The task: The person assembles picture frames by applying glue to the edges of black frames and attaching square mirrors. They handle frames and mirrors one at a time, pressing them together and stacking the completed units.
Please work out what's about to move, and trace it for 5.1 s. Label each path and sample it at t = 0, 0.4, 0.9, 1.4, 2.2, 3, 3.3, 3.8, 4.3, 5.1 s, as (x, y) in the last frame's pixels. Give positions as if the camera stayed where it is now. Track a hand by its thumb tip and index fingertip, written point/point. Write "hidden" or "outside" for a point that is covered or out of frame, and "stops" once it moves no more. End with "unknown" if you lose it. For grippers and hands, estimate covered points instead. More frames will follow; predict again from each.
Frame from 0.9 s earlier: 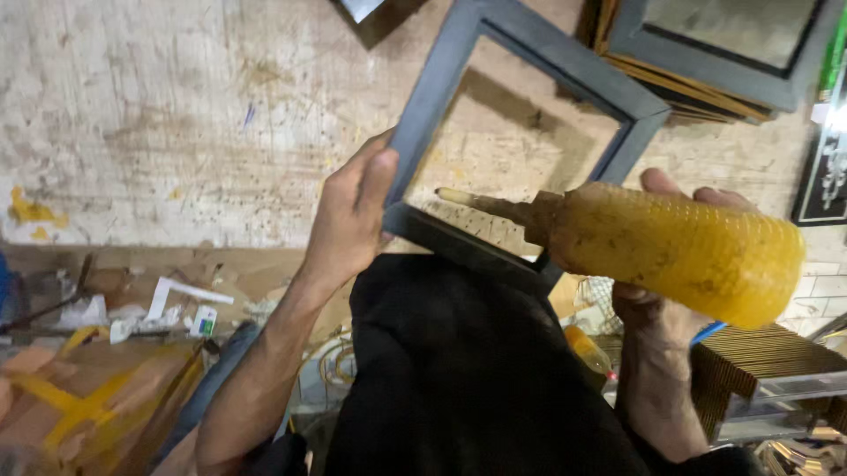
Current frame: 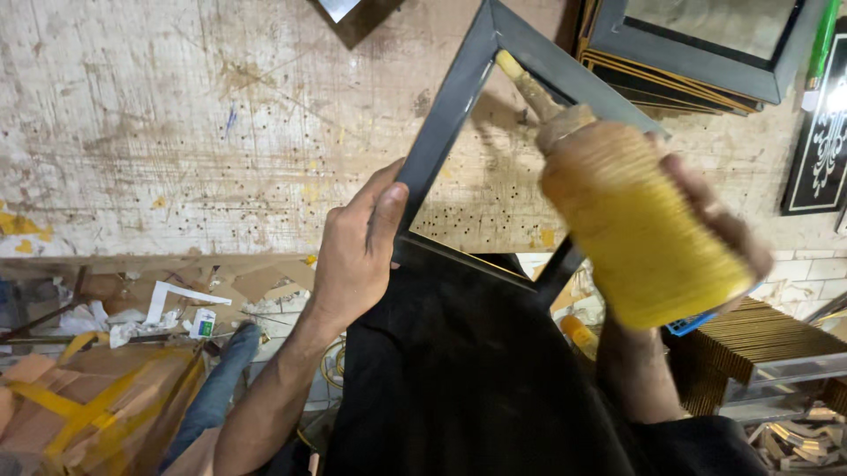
yellow glue squeeze bottle: (635, 225) (676, 242) (626, 346) (702, 227) (722, 190) stops
black square picture frame: (516, 161) (480, 125) (476, 78) (405, 145) (451, 141) (432, 144) (423, 141) (415, 144) outside (695, 4)
square mirror: (339, 7) (339, 7) (339, 7) (339, 7) outside (436, 147) (423, 143) (418, 143) outside outside
left hand: (398, 186)/(407, 156) (353, 199)/(344, 163) (366, 228)/(356, 177) (324, 191)/(335, 172) (344, 91)/(360, 71) (374, 166)/(360, 123) (381, 168)/(362, 127) (368, 182)/(334, 156) (559, 16)/outside outside
right hand: (635, 271)/(714, 208) (659, 341)/(738, 248) (674, 399)/(631, 315) (734, 236)/(682, 218) (632, 252)/(561, 222) (484, 197)/(499, 145) (473, 195)/(473, 154) (472, 186)/(502, 150) (774, 87)/outside outside/(739, 15)

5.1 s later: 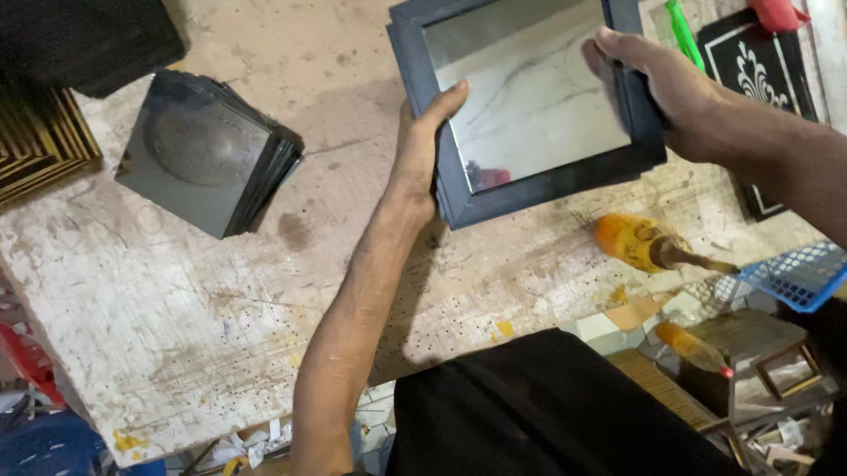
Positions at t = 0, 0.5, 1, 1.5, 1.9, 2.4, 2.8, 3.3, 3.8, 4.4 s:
black square picture frame: (527, 95) (530, 94) (553, 69) (544, 44) (345, 318) (397, 356) (372, 331) (387, 281) (382, 284) (370, 297)
square mirror: (527, 93) (530, 90) (549, 67) (542, 45) (379, 324) (382, 309) (384, 297) (387, 283) (382, 286) (369, 299)
stack of black gold-edged framed mirrors: (529, 108) (528, 102) (552, 79) (543, 56) (328, 266) (371, 310) (350, 288) (390, 287) (385, 288) (385, 293)
left hand: (451, 90)/(445, 88) (401, 117)/(477, 126) (455, 80)/(486, 81) (426, 90)/(449, 79) (317, 322)/(326, 292) (328, 322)/(295, 290) (349, 331)/(311, 302) (320, 300)/(356, 284) (321, 295)/(336, 286) (406, 108)/(401, 121)
right hand: (605, 38)/(583, 72) (653, 27)/(593, 70) outside/(631, 32) (635, 14)/(610, 26) (423, 319)/(431, 213) (408, 246)/(382, 227) (421, 290)/(406, 237) (434, 254)/(426, 251) (426, 265)/(437, 243) (785, 70)/(730, 77)

